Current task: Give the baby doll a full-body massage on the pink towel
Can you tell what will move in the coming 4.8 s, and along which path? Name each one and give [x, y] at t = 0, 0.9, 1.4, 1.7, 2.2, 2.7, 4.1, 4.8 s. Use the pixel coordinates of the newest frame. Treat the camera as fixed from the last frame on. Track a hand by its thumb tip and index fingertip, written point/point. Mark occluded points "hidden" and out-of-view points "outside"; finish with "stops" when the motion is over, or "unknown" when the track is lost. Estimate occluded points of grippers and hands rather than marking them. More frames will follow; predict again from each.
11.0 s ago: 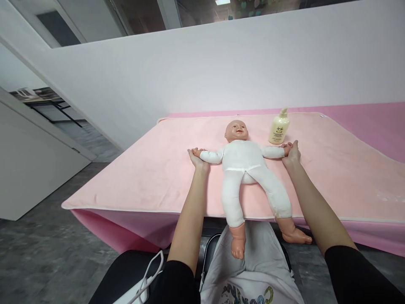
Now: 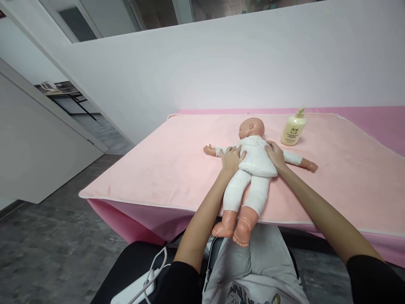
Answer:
left hand: [245, 151]/[244, 148] [235, 147]/[239, 144] [235, 148]/[239, 144] [235, 147]/[239, 144] [235, 148]/[239, 144] [235, 148]/[239, 144] [234, 148]/[239, 144] [245, 145]/[251, 149]
right hand: [266, 146]/[264, 143] [277, 148]/[271, 145] [274, 149]/[268, 147] [274, 148]/[268, 147] [274, 149]/[268, 147] [273, 148]/[267, 147] [273, 148]/[267, 147] [266, 147]/[260, 148]

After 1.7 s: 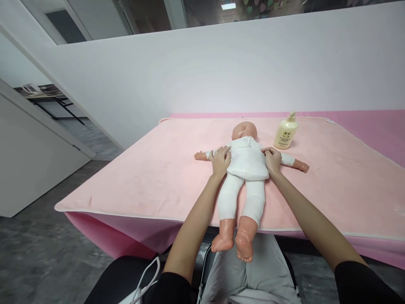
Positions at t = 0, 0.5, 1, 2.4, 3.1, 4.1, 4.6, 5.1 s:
left hand: [228, 152]/[232, 148] [228, 152]/[232, 148] [228, 152]/[232, 149] [227, 152]/[232, 149] [237, 150]/[244, 153] [244, 167]/[244, 160] [243, 165]/[242, 162] [242, 157]/[242, 162]
right hand: [267, 152]/[261, 151] [267, 153]/[261, 151] [267, 152]/[261, 151] [267, 152]/[261, 151] [259, 152]/[253, 152] [252, 174]/[248, 168] [251, 161]/[248, 156] [250, 159]/[247, 158]

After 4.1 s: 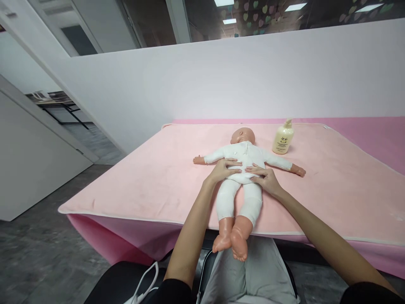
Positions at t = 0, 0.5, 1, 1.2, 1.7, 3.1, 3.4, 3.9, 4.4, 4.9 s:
left hand: [242, 172]/[243, 165] [241, 170]/[241, 167] [241, 162]/[241, 167] [239, 156]/[238, 156] [242, 159]/[242, 159] [239, 152]/[240, 151] [239, 153]/[241, 152] [237, 153]/[240, 150] [224, 159]/[229, 155] [223, 160]/[226, 162]
right hand: [250, 178]/[246, 173] [249, 166]/[246, 160] [248, 163]/[246, 163] [249, 164]/[245, 163] [253, 158]/[248, 154] [251, 154]/[249, 154] [250, 152]/[251, 149] [252, 152]/[249, 152] [256, 159]/[258, 153] [262, 159]/[259, 155]

